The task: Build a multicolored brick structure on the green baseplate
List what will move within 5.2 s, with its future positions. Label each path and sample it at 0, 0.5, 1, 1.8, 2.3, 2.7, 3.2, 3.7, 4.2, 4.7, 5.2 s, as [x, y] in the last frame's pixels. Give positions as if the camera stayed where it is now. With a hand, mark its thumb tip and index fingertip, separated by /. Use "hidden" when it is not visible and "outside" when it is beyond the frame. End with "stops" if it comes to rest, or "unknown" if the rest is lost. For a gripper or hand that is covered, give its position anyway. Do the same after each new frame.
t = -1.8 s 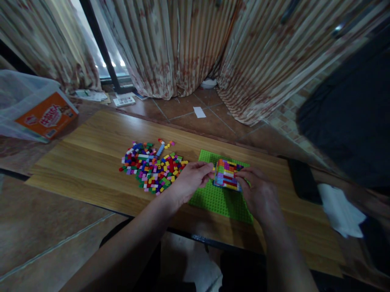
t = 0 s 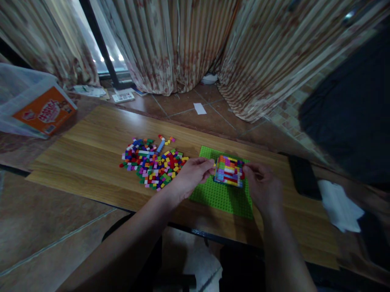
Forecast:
small yellow brick: [214, 165] [214, 165] [215, 166] [236, 168] [244, 174] [239, 175] [239, 175] hidden hidden hidden hidden
small yellow brick: hidden hidden hidden hidden hidden hidden hidden hidden [220, 168] [225, 172] [255, 167]
left hand: [217, 162]/[214, 170] [216, 162]/[214, 169] [217, 162]/[214, 171] [220, 159]/[222, 170] [216, 167]/[220, 164] [216, 164]/[217, 164] [219, 163]/[216, 167] [216, 161]/[219, 167] [225, 169]/[228, 163] [232, 170]/[230, 164] [218, 163]/[217, 168]
right hand: [245, 167]/[243, 168] [237, 167]/[240, 163] [251, 165]/[248, 162] [239, 170]/[236, 167] [247, 174]/[244, 174] [239, 175]/[240, 178] [238, 173]/[242, 177] [257, 168]/[256, 171] [229, 173]/[225, 168] [224, 176]/[222, 172] [255, 168]/[253, 166]

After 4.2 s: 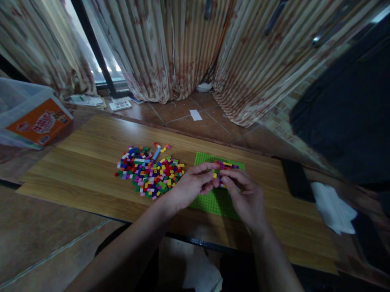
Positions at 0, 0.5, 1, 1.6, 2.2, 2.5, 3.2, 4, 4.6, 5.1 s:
small yellow brick: [215, 175] [220, 178] [248, 173] [233, 177] [235, 179] [234, 179] hidden hidden hidden hidden
small pale pink brick: hidden hidden hidden hidden hidden hidden [210, 177] [231, 174] [231, 178] [231, 178]
left hand: [219, 175]/[222, 170] [225, 176]/[224, 170] [213, 169]/[212, 175] [214, 170]/[213, 176] [213, 170]/[212, 175] [211, 167]/[213, 174] [210, 158]/[222, 168] [212, 160]/[222, 166] [213, 171]/[214, 174] [214, 172]/[214, 174]
right hand: [224, 179]/[220, 174] [219, 182]/[217, 179] [248, 174]/[247, 171] [233, 179]/[233, 179] [233, 179]/[234, 178] [232, 180]/[234, 178] [215, 179]/[210, 174] [235, 175]/[231, 173] [233, 179]/[231, 178] [231, 178]/[232, 178]

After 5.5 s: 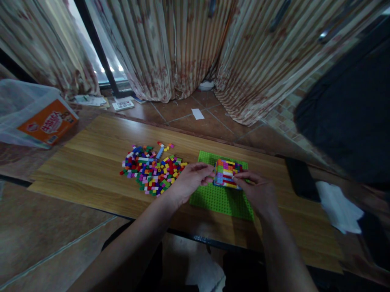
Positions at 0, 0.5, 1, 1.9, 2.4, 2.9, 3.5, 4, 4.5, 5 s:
small yellow brick: hidden hidden hidden [196, 173] [232, 166] [251, 173] [238, 179] stops
left hand: [215, 169]/[216, 171] [180, 144]/[181, 146] [168, 144]/[170, 145] [199, 170]/[196, 174] [211, 166]/[207, 168] [212, 165]/[209, 171] [210, 165]/[208, 170] [210, 166]/[208, 170] [212, 167]/[209, 172] [218, 169]/[218, 172]
right hand: [234, 177]/[234, 177] [229, 173]/[227, 172] [176, 185]/[172, 177] [194, 176]/[190, 170] [234, 171]/[233, 161] [254, 172]/[253, 172] [240, 181]/[237, 180] [241, 180]/[240, 181] stops

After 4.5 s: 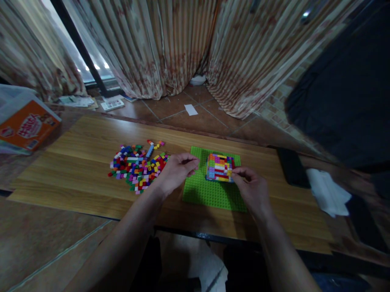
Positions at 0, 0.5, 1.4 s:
left hand: [202, 163]/[200, 168] [208, 165]/[208, 168] [217, 176]/[218, 170]
right hand: [232, 173]/[231, 174] [233, 171]/[232, 172] [213, 180]/[207, 173]

